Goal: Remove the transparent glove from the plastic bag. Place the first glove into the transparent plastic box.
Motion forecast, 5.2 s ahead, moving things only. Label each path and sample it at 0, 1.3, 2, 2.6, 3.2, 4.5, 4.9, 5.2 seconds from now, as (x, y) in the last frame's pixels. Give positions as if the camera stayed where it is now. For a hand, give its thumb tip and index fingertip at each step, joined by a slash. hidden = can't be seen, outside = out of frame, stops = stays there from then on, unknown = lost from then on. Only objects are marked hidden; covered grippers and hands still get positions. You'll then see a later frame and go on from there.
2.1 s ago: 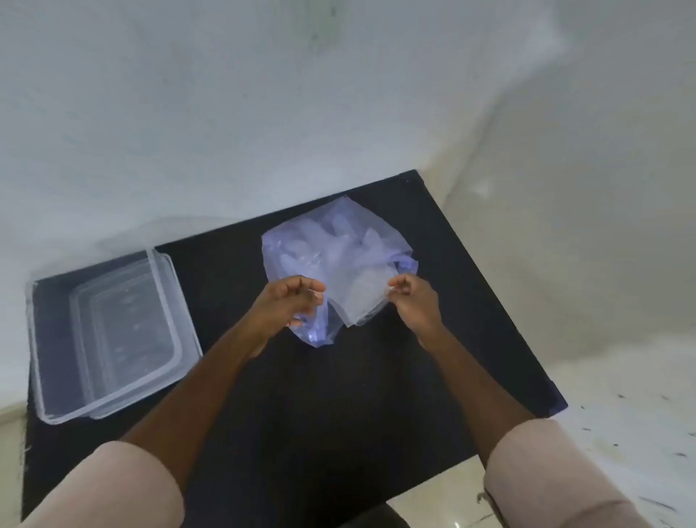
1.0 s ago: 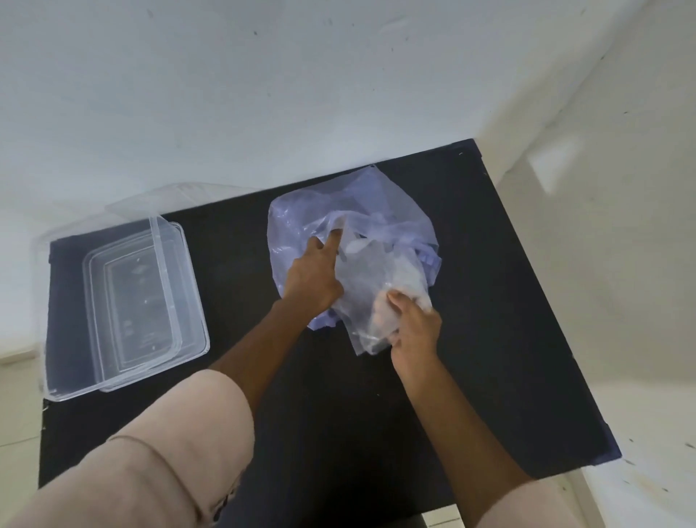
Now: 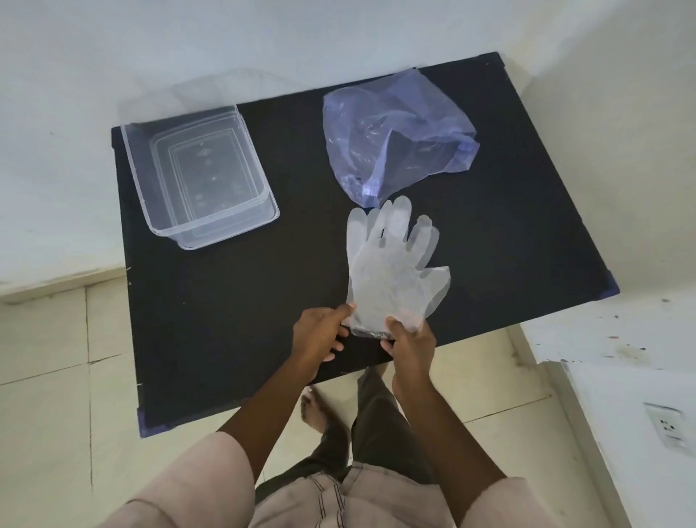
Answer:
transparent plastic glove: (391, 274) (397, 255) (421, 240) (469, 208) (483, 197) (672, 64) (542, 104) (513, 143)
left hand: (350, 306)/(351, 324) (386, 345)/(373, 307) (385, 357)/(361, 315) (383, 356)/(364, 307) (373, 355)/(362, 303) (562, 4)/(551, 11) (441, 69)/(425, 72) (401, 44)/(395, 32)
right hand: (389, 316)/(406, 308) (383, 286)/(385, 291) (434, 204)/(434, 209) (477, 128)/(489, 127) (520, 95)/(512, 99) outside/(616, 15) outside outside

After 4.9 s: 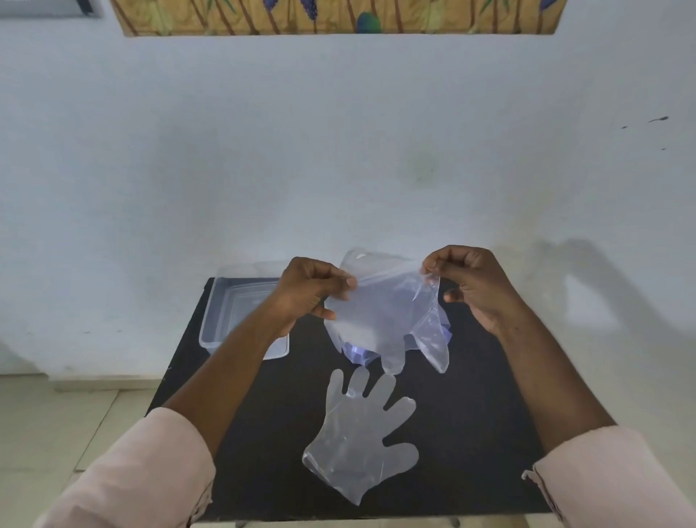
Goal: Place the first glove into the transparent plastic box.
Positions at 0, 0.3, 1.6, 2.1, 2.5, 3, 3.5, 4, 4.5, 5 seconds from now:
transparent plastic glove: (386, 305) (369, 317) (219, 279) (232, 282) (228, 233) (240, 274) (246, 303) (244, 318) stops
left hand: (354, 284)/(353, 283) (330, 272)/(334, 267) (179, 239)/(177, 243) (216, 238)/(219, 242) (214, 209)/(217, 212) (226, 300)/(227, 303) (230, 323)/(231, 329) (230, 329)/(231, 329) (239, 280)/(244, 278) (290, 349)/(300, 347)
right hand: (428, 264)/(426, 267) (401, 260)/(397, 265) (238, 232)/(235, 239) (260, 238)/(252, 236) (257, 207)/(254, 210) (252, 289)/(254, 294) (262, 325)/(264, 325) (266, 336)/(267, 340) (261, 282)/(259, 277) (305, 350)/(301, 346)

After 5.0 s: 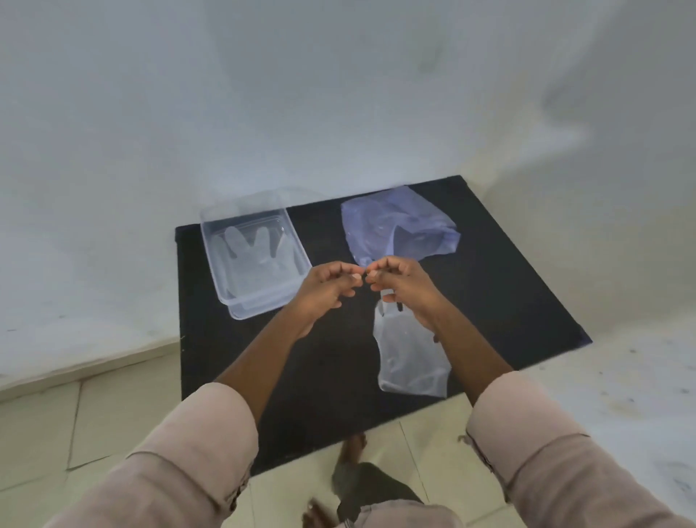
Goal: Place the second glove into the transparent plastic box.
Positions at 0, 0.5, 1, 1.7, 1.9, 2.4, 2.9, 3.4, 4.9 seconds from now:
transparent plastic glove: (411, 348) (409, 341) (406, 331) (426, 345) (417, 329) (407, 290) (408, 285) (401, 291) (290, 239)
left hand: (358, 277)/(363, 273) (392, 341)/(397, 339) (394, 397)/(389, 358) (399, 323)/(400, 321) (399, 300)/(399, 299) (389, 258)/(390, 258) (382, 241)/(385, 243) (382, 235)/(385, 231) (234, 180)/(240, 180)
right hand: (371, 274)/(365, 272) (440, 368)/(450, 378) (432, 367)/(430, 371) (444, 342)/(453, 305) (452, 309)/(449, 309) (454, 271)/(454, 271) (457, 259)/(451, 264) (459, 241)/(455, 252) (302, 177)/(298, 176)

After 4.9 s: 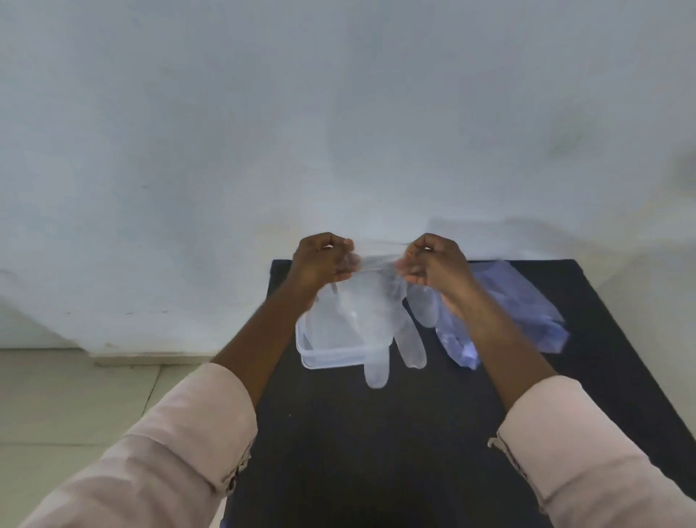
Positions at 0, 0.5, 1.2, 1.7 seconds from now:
transparent plastic glove: (378, 305) (335, 217) (336, 291) (338, 306)
left hand: (344, 245)/(349, 247) (306, 190)/(311, 187) (322, 316)/(317, 322) (328, 330)/(317, 339)
right hand: (409, 253)/(407, 254) (366, 192)/(362, 198) (359, 305)/(359, 310) (371, 330)/(365, 334)

